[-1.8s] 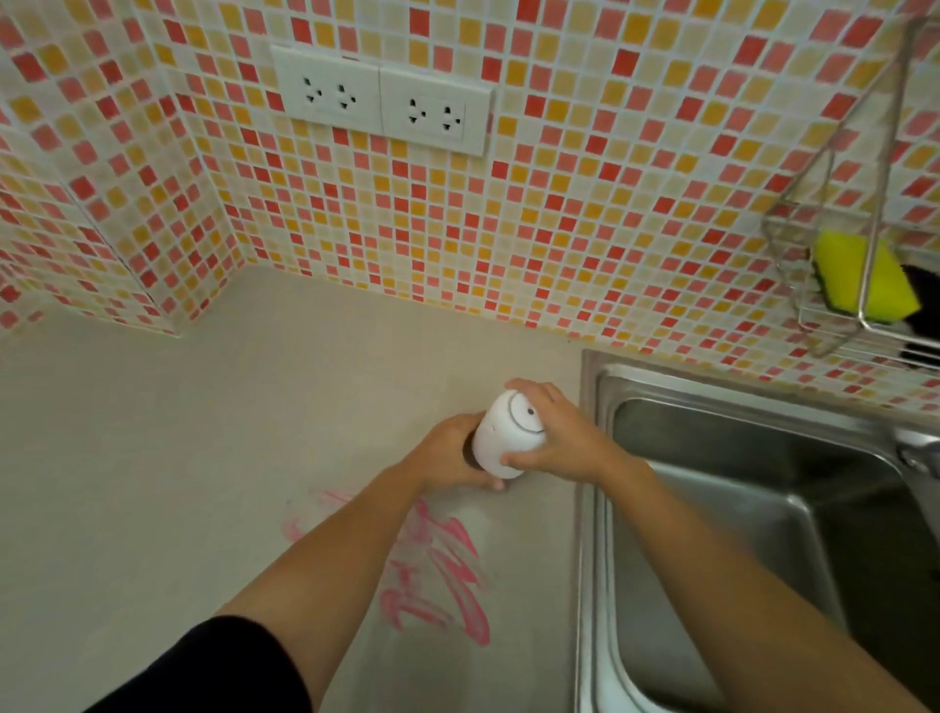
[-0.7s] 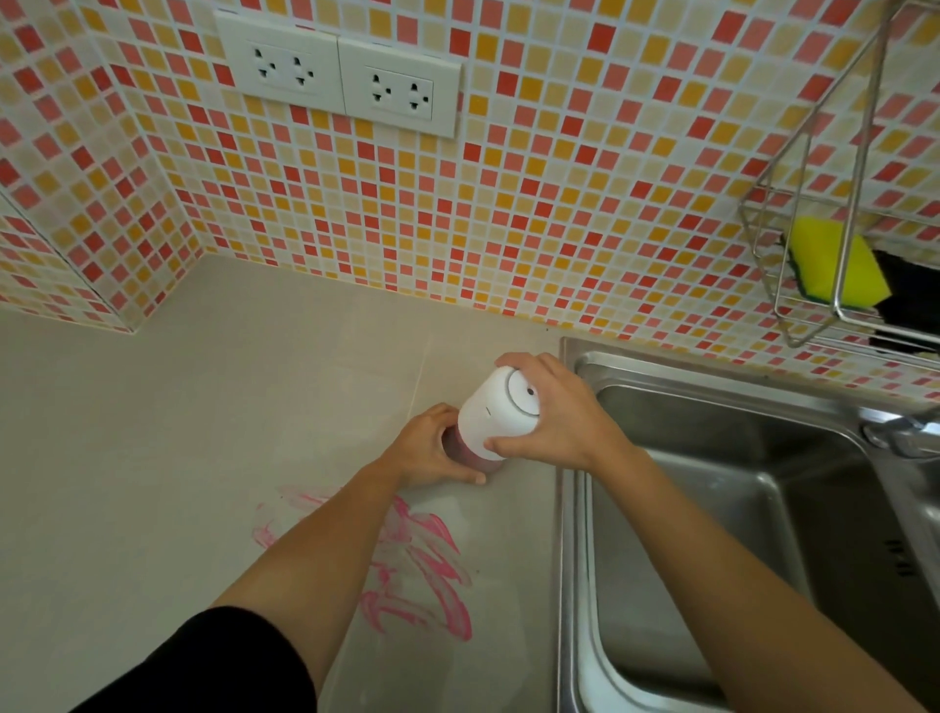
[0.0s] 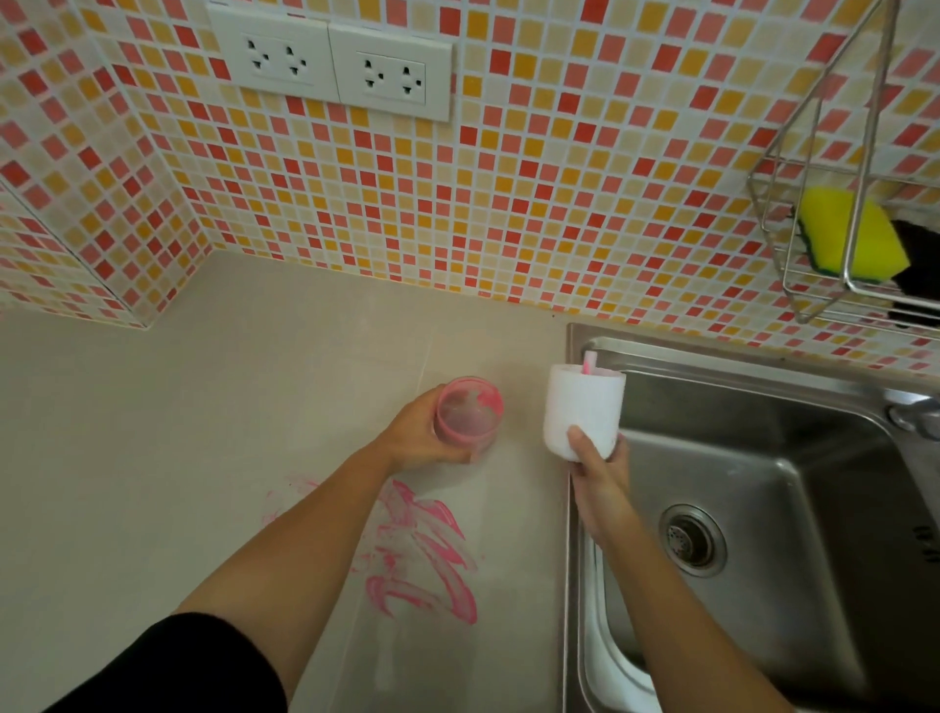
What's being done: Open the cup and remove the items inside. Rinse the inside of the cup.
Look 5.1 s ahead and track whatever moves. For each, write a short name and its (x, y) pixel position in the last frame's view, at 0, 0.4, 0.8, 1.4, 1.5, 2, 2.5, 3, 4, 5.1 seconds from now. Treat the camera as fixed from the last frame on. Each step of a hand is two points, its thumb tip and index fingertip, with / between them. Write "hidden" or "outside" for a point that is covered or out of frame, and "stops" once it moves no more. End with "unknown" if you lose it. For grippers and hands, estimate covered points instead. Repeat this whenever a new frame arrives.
white cylindrical cup cover: (583, 412) (522, 419) (513, 422) stops
clear plastic cup: (467, 416) (444, 414) (430, 409) (717, 402) (813, 444) (824, 506) (824, 499) (858, 475) (888, 454) (893, 445)
small pink-and-white toothbrush: (589, 365) (519, 421) (522, 413) stops
left hand: (471, 460)/(469, 394) (450, 460)/(449, 393) (438, 451)/(431, 385) (773, 477)/(736, 370) (852, 516)/(809, 411) (824, 552)/(823, 478) (786, 502)/(829, 470) (882, 525)/(857, 454) (920, 499)/(880, 427) (919, 488)/(887, 422)
right hand: (556, 437)/(587, 415) (489, 462)/(526, 408) (522, 480)/(540, 417) (797, 511)/(817, 485) (876, 534)/(895, 510) outside outside outside (911, 517)/outside outside/(932, 426)

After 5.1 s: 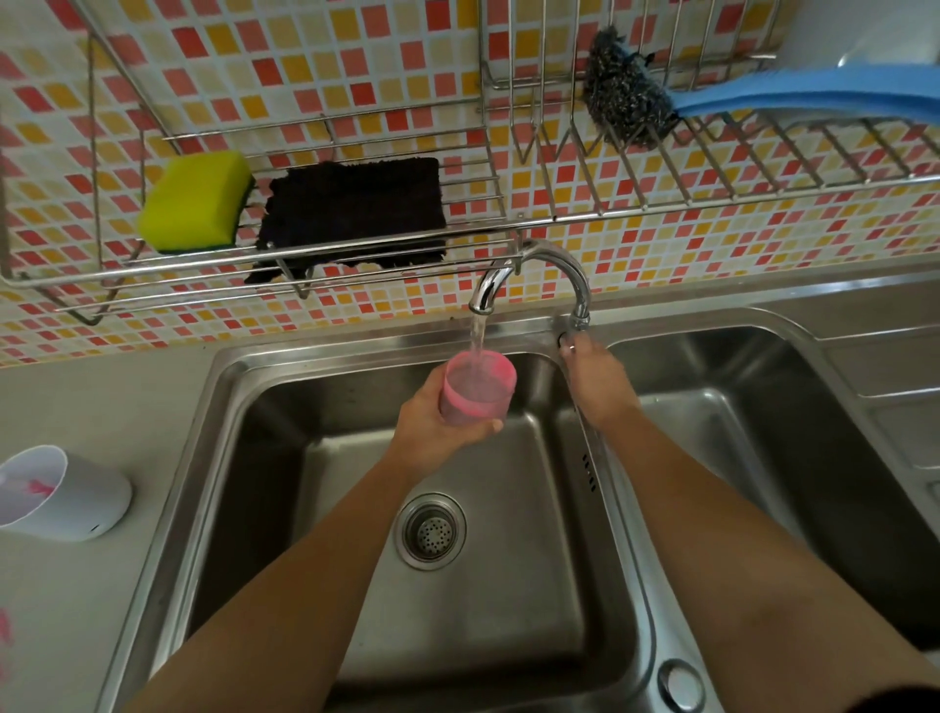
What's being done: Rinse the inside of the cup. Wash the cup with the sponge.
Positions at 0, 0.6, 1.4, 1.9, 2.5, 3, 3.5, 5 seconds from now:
clear plastic cup: (477, 388) (406, 413) (166, 462) (162, 457) (260, 492) (279, 507) (294, 521) (342, 497)
yellow sponge with green backing: (195, 201) (195, 201) (175, 185) (65, 187) (293, 508) (325, 492) (347, 510) (381, 498)
left hand: (499, 428)/(469, 365) (441, 458)/(403, 390) (198, 528)/(161, 440) (198, 524)/(157, 427) (298, 555)/(256, 466) (314, 574)/(266, 479) (332, 578)/(283, 477) (358, 553)/(308, 472)
right hand: (567, 349)/(573, 346) (580, 387)/(579, 376) (108, 222)/(199, 137) (72, 255)/(36, 94) (275, 570)/(244, 485) (360, 523)/(299, 516) (401, 543)/(320, 525) (416, 508)/(375, 515)

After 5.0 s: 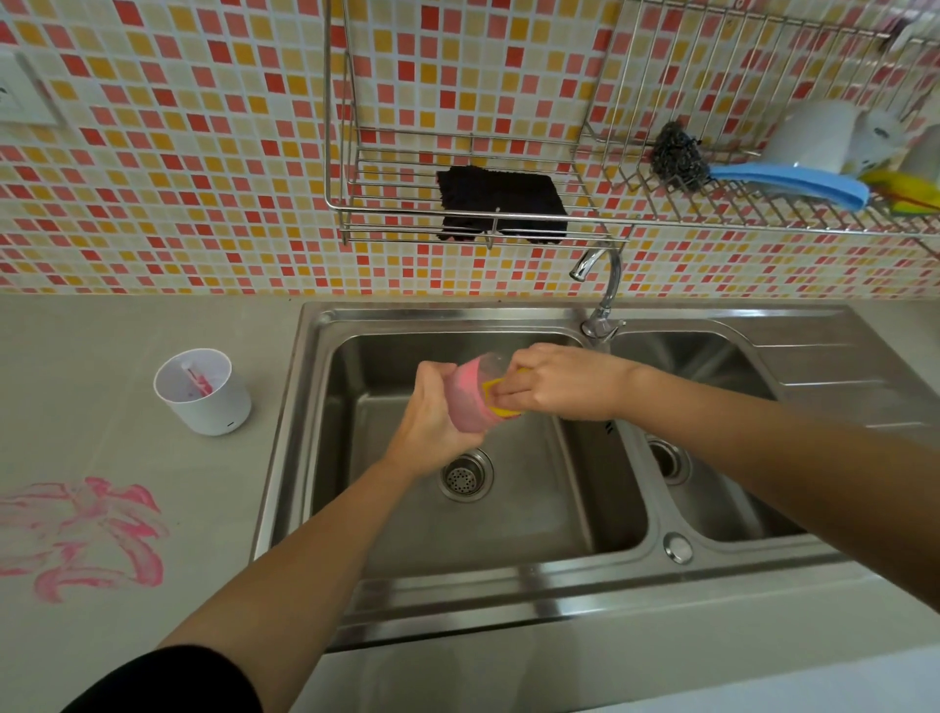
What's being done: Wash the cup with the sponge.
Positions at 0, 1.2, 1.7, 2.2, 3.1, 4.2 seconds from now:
clear plastic cup: (476, 394) (490, 389) (493, 390) (495, 388) (496, 387) (498, 395)
yellow sponge with green backing: (502, 397) (522, 403) (518, 381) (508, 406) (507, 408) (515, 410)
left hand: (485, 433)/(451, 376) (497, 429)/(472, 358) (507, 438)/(478, 353) (509, 427)/(476, 364) (511, 430)/(480, 363) (510, 435)/(483, 365)
right hand: (536, 398)/(505, 403) (568, 404)/(549, 421) (554, 407)/(530, 406) (553, 407)/(527, 415) (552, 409)/(535, 413) (552, 403)/(521, 407)

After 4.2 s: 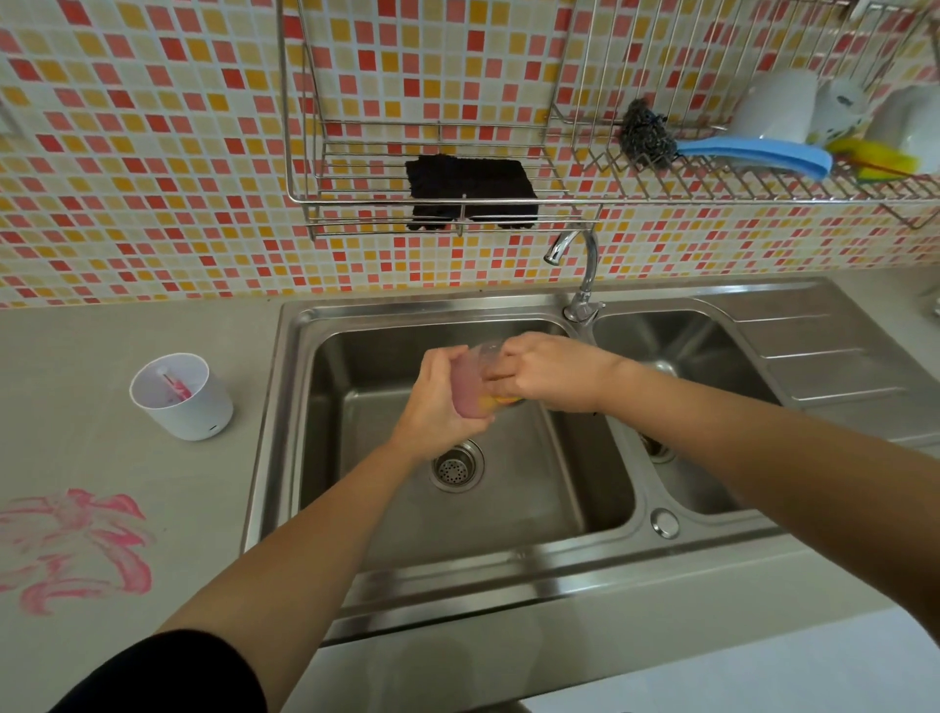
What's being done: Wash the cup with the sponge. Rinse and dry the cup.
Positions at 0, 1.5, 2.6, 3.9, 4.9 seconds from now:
clear plastic cup: (477, 382) (437, 373) (325, 333) (471, 420) (508, 329)
yellow sponge with green backing: (496, 397) hidden (339, 157) (346, 176) (346, 176)
left hand: (491, 422)/(462, 353) (453, 414)/(418, 353) (364, 371)/(307, 304) (439, 433)/(458, 385) (538, 355)/(489, 319)
right hand: (531, 387)/(501, 393) (504, 414)/(498, 407) (315, 149)/(344, 119) (600, 435)/(615, 405) (568, 361)/(561, 313)

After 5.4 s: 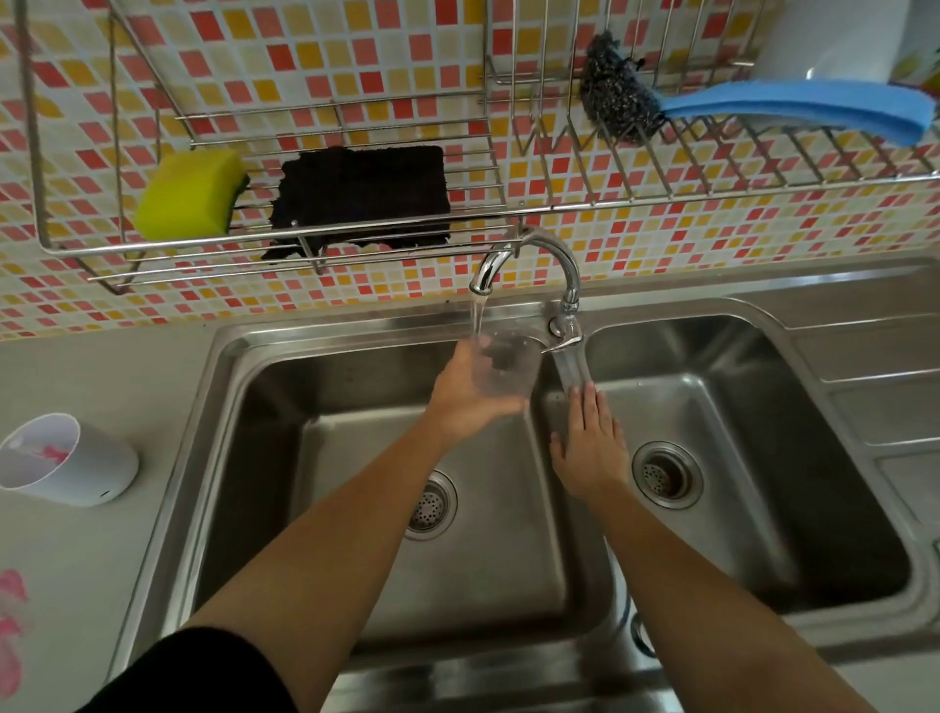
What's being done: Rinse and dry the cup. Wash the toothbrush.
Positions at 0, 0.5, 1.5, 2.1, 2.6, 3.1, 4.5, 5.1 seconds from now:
white cylindrical cup cover: (66, 460) (66, 460) (66, 460) (66, 460) (66, 460) (66, 460) (90, 455) (108, 450)
clear plastic cup: (505, 366) (484, 386) (478, 385) (447, 439) (395, 400) (280, 513) outside outside
left hand: (528, 405)/(498, 349) (506, 413)/(475, 358) (497, 420)/(477, 358) (427, 460)/(449, 396) (411, 429)/(460, 391) (291, 558)/(261, 476) (12, 442)/(48, 421) (7, 429)/(10, 440)
right hand: (557, 432)/(581, 386) (559, 427)/(580, 385) (545, 342)/(545, 337) (559, 420)/(579, 385) (555, 431)/(576, 389) (423, 472)/(439, 439) (7, 515)/(86, 429) (31, 508)/(93, 433)

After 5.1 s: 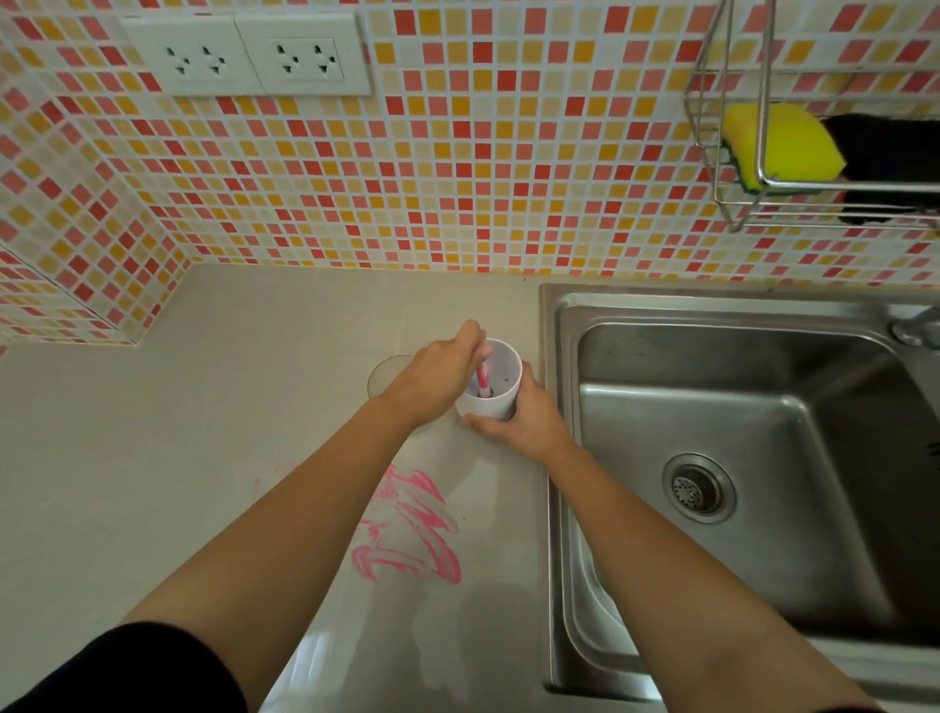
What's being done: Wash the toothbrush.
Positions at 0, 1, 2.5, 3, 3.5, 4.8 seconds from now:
white cylindrical cup cover: (492, 381) (467, 378) stops
small pink-and-white toothbrush: (483, 372) (633, 299) (879, 403) (874, 404) (927, 368) outside
yellow sponge with green backing: (781, 146) (781, 146) outside outside outside outside
left hand: (488, 345)/(479, 355) (623, 250)/(621, 272) (883, 392)/(909, 406) (876, 405)/(916, 415) (914, 386)/(919, 392) outside
right hand: (464, 420)/(495, 362) (764, 86)/(834, 54) outside outside outside outside

